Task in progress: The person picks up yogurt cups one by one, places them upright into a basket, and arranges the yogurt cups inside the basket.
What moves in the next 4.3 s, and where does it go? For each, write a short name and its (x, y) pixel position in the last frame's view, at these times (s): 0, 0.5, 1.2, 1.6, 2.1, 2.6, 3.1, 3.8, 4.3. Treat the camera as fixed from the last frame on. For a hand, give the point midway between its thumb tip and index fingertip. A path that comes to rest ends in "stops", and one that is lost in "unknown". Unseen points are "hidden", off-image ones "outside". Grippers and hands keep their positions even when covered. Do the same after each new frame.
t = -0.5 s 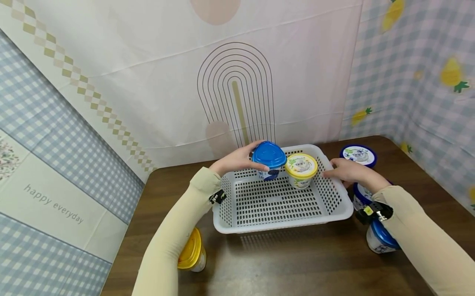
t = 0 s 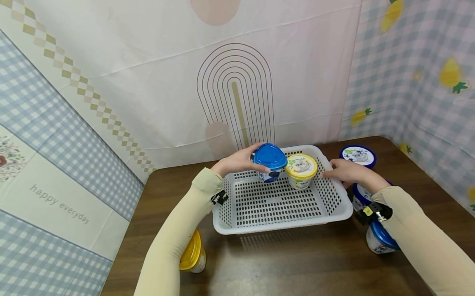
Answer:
yogurt cup with blue triangular lid: (270, 162) (271, 164) (272, 166) (271, 167) (269, 167) (270, 169) stops

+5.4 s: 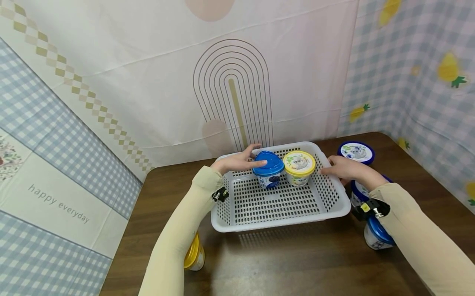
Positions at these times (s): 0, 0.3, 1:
left hand: (264, 153) (261, 149) (253, 141)

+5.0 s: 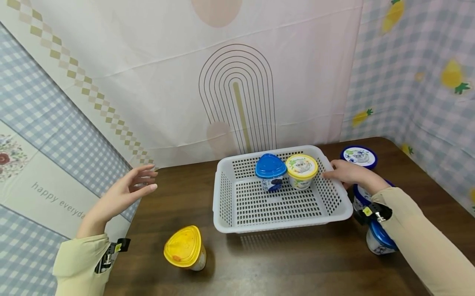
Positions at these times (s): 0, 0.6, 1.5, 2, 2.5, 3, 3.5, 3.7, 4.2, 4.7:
left hand: (157, 176) (152, 196) (166, 216) (179, 223) (186, 226) (188, 228) (184, 235) (186, 238) stops

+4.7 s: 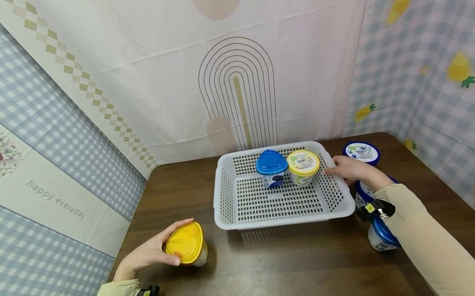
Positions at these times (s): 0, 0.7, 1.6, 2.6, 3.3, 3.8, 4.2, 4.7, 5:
yogurt cup with yellow triangular lid: (187, 244) (188, 240) (184, 225) (180, 205) (184, 197) (189, 189) (194, 183) (195, 179) (195, 177)
left hand: (188, 238) (188, 232) (185, 218) (180, 199) (184, 190) (190, 183) (194, 177) (197, 174) (196, 171)

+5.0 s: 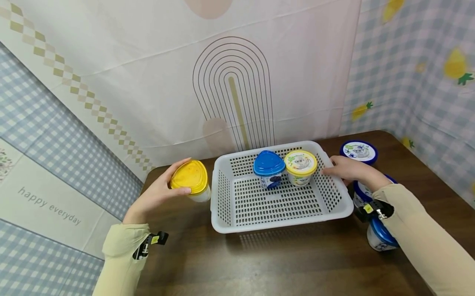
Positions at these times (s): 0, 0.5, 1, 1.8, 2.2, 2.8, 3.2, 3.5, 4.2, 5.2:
yogurt cup with yellow triangular lid: (191, 180) (197, 175) (208, 170) (220, 167) (225, 167) (231, 168) (234, 169) (236, 170) stops
left hand: (192, 174) (199, 169) (210, 163) (223, 159) (228, 159) (235, 160) (238, 161) (240, 164) (242, 164) (244, 165)

